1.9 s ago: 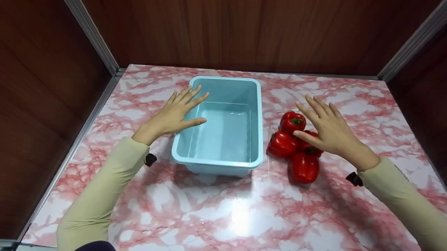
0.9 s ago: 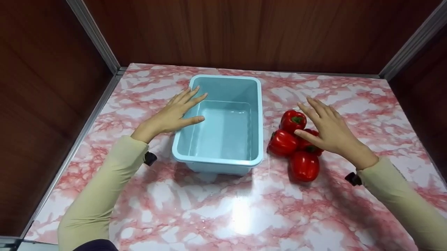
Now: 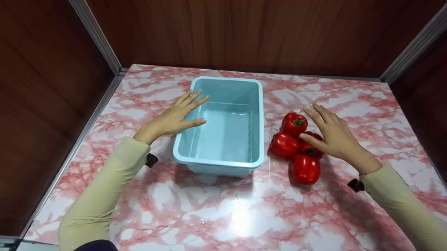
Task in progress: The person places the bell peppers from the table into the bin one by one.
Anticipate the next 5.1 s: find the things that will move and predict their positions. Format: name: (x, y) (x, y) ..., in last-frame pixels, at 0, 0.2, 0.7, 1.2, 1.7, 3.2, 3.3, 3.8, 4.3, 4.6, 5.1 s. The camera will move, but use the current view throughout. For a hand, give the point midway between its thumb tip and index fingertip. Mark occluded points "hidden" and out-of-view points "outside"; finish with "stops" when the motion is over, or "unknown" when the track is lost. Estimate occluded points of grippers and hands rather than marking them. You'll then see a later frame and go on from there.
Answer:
right hand: (306, 122) (306, 122) (306, 124) (306, 127) (305, 128) (307, 131) (307, 132) (308, 134) stops

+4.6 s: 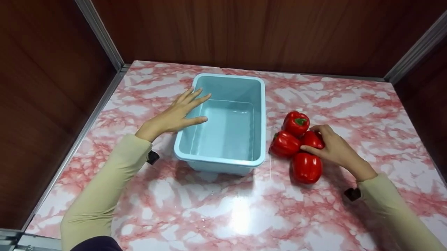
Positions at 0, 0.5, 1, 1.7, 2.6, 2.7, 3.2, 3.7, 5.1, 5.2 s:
red bell pepper: (313, 141) (313, 141) (314, 141) (316, 141) (321, 137) (322, 136) (321, 133) (320, 132) (317, 129) (317, 129)
right hand: (310, 136) (311, 137) (311, 137) (313, 137) (320, 130) (320, 129) (320, 125) (319, 124) (315, 120) (315, 120)

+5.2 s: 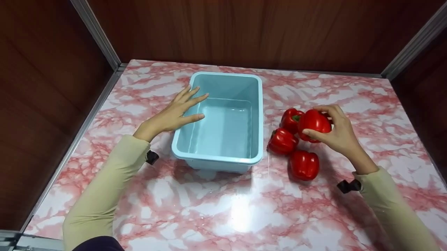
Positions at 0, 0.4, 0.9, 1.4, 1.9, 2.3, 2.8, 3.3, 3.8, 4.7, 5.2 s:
red bell pepper: (314, 125) (315, 125) (313, 125) (311, 123) (309, 122) (308, 122) (307, 119) (305, 117) (304, 116) stops
right hand: (312, 117) (313, 117) (310, 116) (309, 114) (307, 114) (305, 113) (305, 110) (303, 109) (302, 107) unknown

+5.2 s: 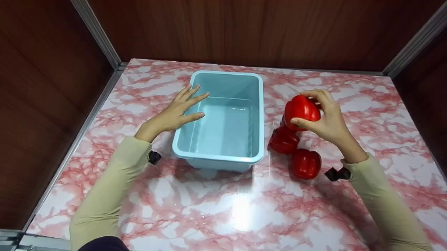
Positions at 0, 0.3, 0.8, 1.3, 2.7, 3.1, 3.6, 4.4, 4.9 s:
red bell pepper: (302, 113) (302, 112) (301, 111) (300, 110) (296, 107) (296, 105) (294, 105) (290, 104) (286, 104)
right hand: (300, 104) (300, 104) (298, 102) (298, 101) (294, 99) (294, 97) (291, 96) (287, 96) (284, 96)

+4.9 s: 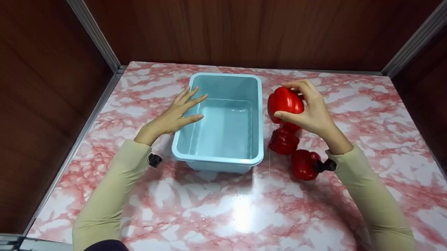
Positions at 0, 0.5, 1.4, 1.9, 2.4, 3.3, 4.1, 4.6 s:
red bell pepper: (285, 105) (281, 105) (277, 104) (275, 104) (273, 103) (271, 104) (264, 104) (259, 103)
right hand: (282, 97) (280, 96) (274, 96) (272, 96) (269, 95) (263, 96) (258, 96) (254, 96)

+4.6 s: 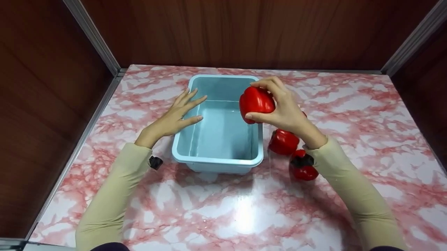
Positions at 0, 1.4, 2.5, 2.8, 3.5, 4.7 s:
red bell pepper: (257, 105) (208, 137) stops
right hand: (253, 97) (265, 94) (278, 93) (279, 92) (284, 93) (287, 97)

